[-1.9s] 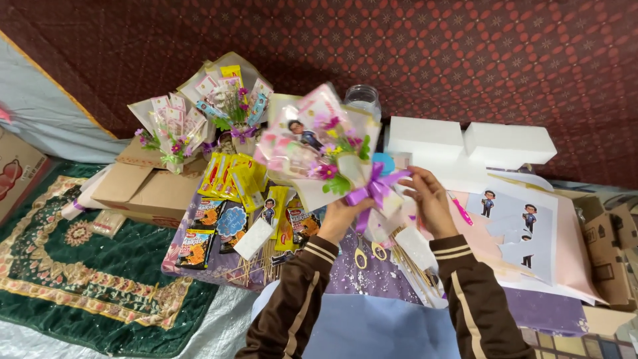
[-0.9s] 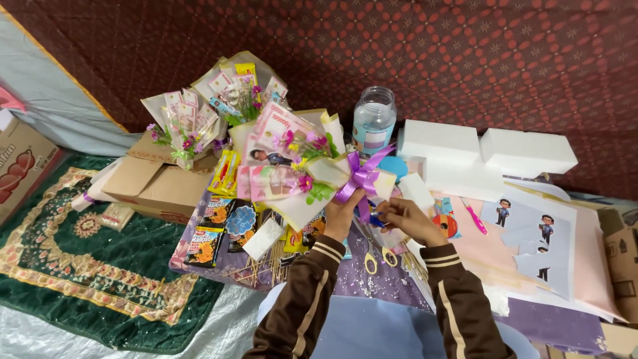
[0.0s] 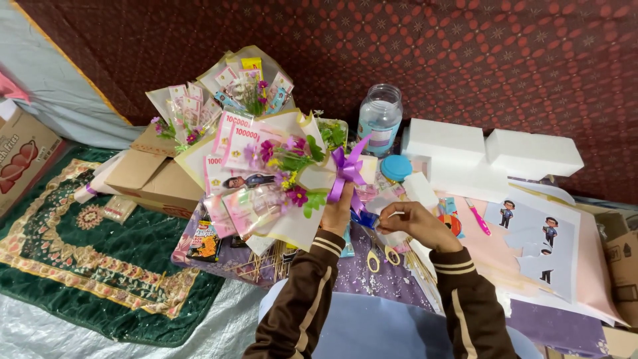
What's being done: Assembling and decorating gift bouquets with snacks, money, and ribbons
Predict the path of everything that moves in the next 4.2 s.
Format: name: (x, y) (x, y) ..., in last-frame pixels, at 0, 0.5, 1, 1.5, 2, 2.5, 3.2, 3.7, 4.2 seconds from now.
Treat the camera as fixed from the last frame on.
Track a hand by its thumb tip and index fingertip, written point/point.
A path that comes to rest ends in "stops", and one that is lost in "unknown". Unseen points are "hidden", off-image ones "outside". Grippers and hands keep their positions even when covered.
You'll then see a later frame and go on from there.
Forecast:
money bouquet with cartoon figure and purple bow: (279, 177) (275, 174) (275, 175) (294, 168) (302, 168) (304, 172) (305, 172) (314, 178) (312, 164)
blue tape dispenser: (366, 218) (364, 218) (366, 213) (385, 213) stops
left hand: (353, 184)/(343, 172) (348, 168)/(338, 170) (346, 171)/(339, 172) (361, 177)/(358, 176) (373, 182)/(359, 169) (377, 184)/(366, 174) (383, 183)/(366, 170) (380, 184)/(361, 171) (375, 184)/(361, 172)
right hand: (381, 224)/(378, 222) (379, 229)/(375, 214) (371, 233)/(382, 179) (391, 213)/(402, 198) (388, 183)/(410, 164) (388, 180)/(409, 162) (387, 181)/(408, 163) (386, 181)/(407, 166) (380, 183)/(401, 173)

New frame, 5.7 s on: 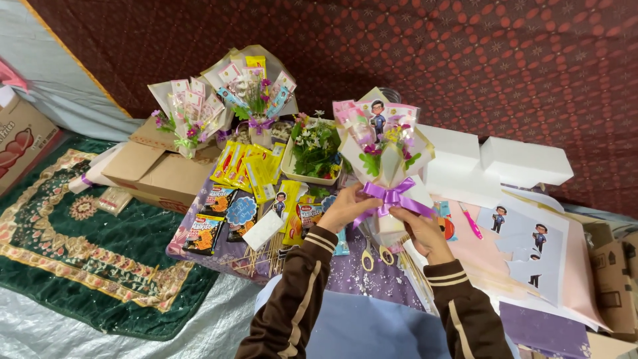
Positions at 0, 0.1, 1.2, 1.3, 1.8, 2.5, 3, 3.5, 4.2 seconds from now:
money bouquet with cartoon figure and purple bow: (386, 160) (391, 158) (412, 137) (412, 138) (409, 142) (395, 144) (389, 153) (376, 165) (376, 172)
left hand: (386, 202)/(377, 191) (383, 200)/(379, 194) (373, 191)/(377, 181) (391, 211)/(379, 184) (385, 203)/(380, 190) (361, 187)/(358, 179) (357, 186)/(357, 186) (333, 179)/(324, 169) (327, 179)/(307, 161)
right hand: (390, 215)/(397, 207) (392, 214)/(400, 205) (399, 212)/(414, 192) (402, 217)/(414, 194) (397, 211)/(412, 195) (383, 216)/(398, 198) (376, 220)/(388, 201) (376, 226)/(383, 209) (378, 227)/(385, 209)

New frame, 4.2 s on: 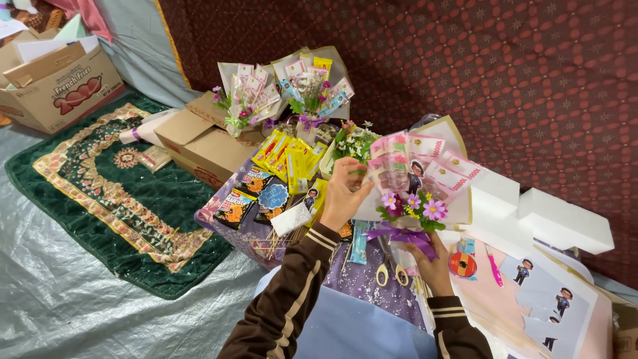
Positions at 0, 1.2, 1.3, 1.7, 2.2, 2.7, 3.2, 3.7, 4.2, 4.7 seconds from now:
money bouquet with cartoon figure and purple bow: (417, 191) (484, 178) (481, 174) (443, 144) (378, 101) (391, 80) (371, 92) (347, 103) (357, 97) (357, 99)
snack and money bouquet with purple ribbon: (312, 92) (312, 92) (312, 92) (312, 92) (312, 92) (310, 85) (302, 84) (298, 80) stops
cream tray of artificial flowers: (349, 150) (349, 150) (349, 150) (357, 156) (348, 169) (353, 153) stops
left hand: (373, 185)/(358, 164) (371, 216)/(372, 192) (366, 210)/(369, 193) (346, 195)/(349, 182) (338, 186)/(340, 178) (318, 130)/(297, 124) (305, 126)/(291, 114) (296, 140)/(289, 128) (323, 162)/(315, 151) (313, 129)/(291, 114)
right hand: (405, 246)/(417, 229) (430, 230)/(447, 218) (425, 228)/(441, 215) (394, 198)/(406, 182) (338, 147)/(350, 144) (345, 125)/(362, 123) (328, 130)/(342, 135) (323, 142)/(337, 135) (330, 137)/(343, 136) (329, 136)/(342, 132)

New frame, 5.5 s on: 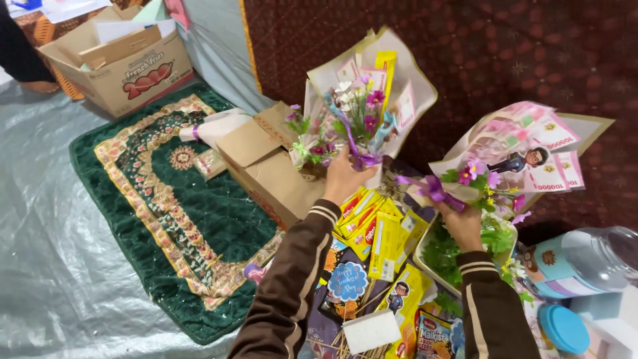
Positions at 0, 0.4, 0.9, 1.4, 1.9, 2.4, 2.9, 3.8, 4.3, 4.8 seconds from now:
money bouquet with cartoon figure and purple bow: (503, 168) (446, 155) (438, 146) (450, 148) (449, 146) (436, 138) (456, 151) (466, 150) (462, 150) (457, 149)
snack and money bouquet with purple ribbon: (367, 110) (329, 141) (344, 143) (343, 142) stops
left hand: (375, 171)/(356, 153) (325, 186)/(310, 167) (334, 185)/(321, 167) (334, 184)/(321, 171) (338, 184)/(325, 177) (390, 190)/(372, 156) (401, 183)/(394, 153) (460, 148)/(454, 134) (424, 141)/(422, 132) (386, 181)/(389, 173)
right hand: (427, 196)/(441, 198) (403, 193)/(414, 193) (402, 192)/(415, 186) (408, 193)/(420, 185) (411, 195)/(422, 187) (407, 191)/(428, 182) (412, 192)/(415, 189) (409, 194)/(415, 193) (411, 191)/(419, 189) (409, 192)/(422, 186)

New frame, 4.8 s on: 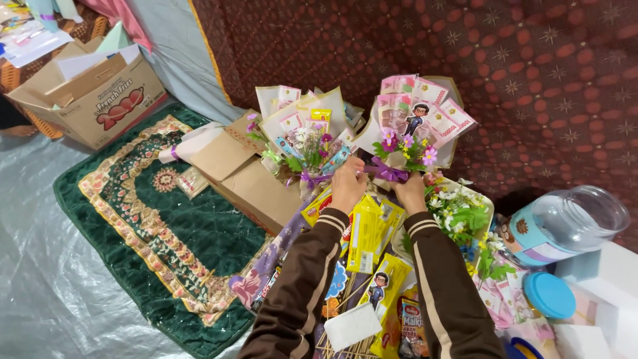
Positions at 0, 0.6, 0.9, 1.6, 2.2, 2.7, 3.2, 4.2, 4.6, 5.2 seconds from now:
small white foam block: (352, 326) (352, 326) (352, 326) (352, 326) (352, 326) (352, 326) (352, 326) (373, 329) (372, 309) (403, 319)
left hand: (361, 175)/(362, 167) (390, 203)/(398, 194) (397, 209)/(403, 207) (426, 320)/(429, 317) (431, 328)/(424, 312) (450, 333)/(447, 319) (454, 327)/(449, 311) (374, 298)/(372, 278) (381, 306)/(361, 278) (411, 304)/(386, 279)
right hand: (387, 182)/(400, 174) (452, 228)/(457, 209) (521, 304)/(514, 291) outside outside outside/(461, 339) (474, 300)/(487, 283) (432, 334)/(436, 323) (427, 324)/(430, 306) (425, 322)/(432, 322)

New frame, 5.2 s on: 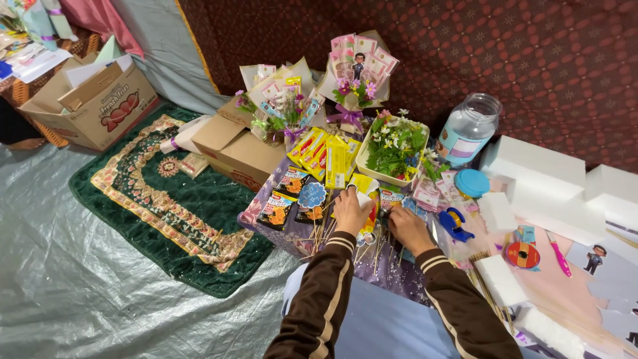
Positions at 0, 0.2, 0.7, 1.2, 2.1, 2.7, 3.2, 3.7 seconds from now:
yellow Nabati wafer packet: (337, 164) (337, 164) (341, 160) (418, 172) (477, 202) (482, 198) (472, 200) (458, 199)
left hand: (373, 203)/(354, 190) (351, 189)/(339, 180) (343, 184)/(331, 179) (413, 193)/(406, 181) (469, 229)/(460, 220) (444, 229)/(447, 212) (443, 216)/(438, 208) (442, 213)/(444, 213)
right hand: (388, 220)/(393, 220) (392, 220)/(393, 221) (410, 216)/(410, 217) (450, 198)/(446, 199) (468, 217)/(472, 212) (475, 212)/(478, 211) (465, 214)/(467, 211) (461, 216)/(454, 216)

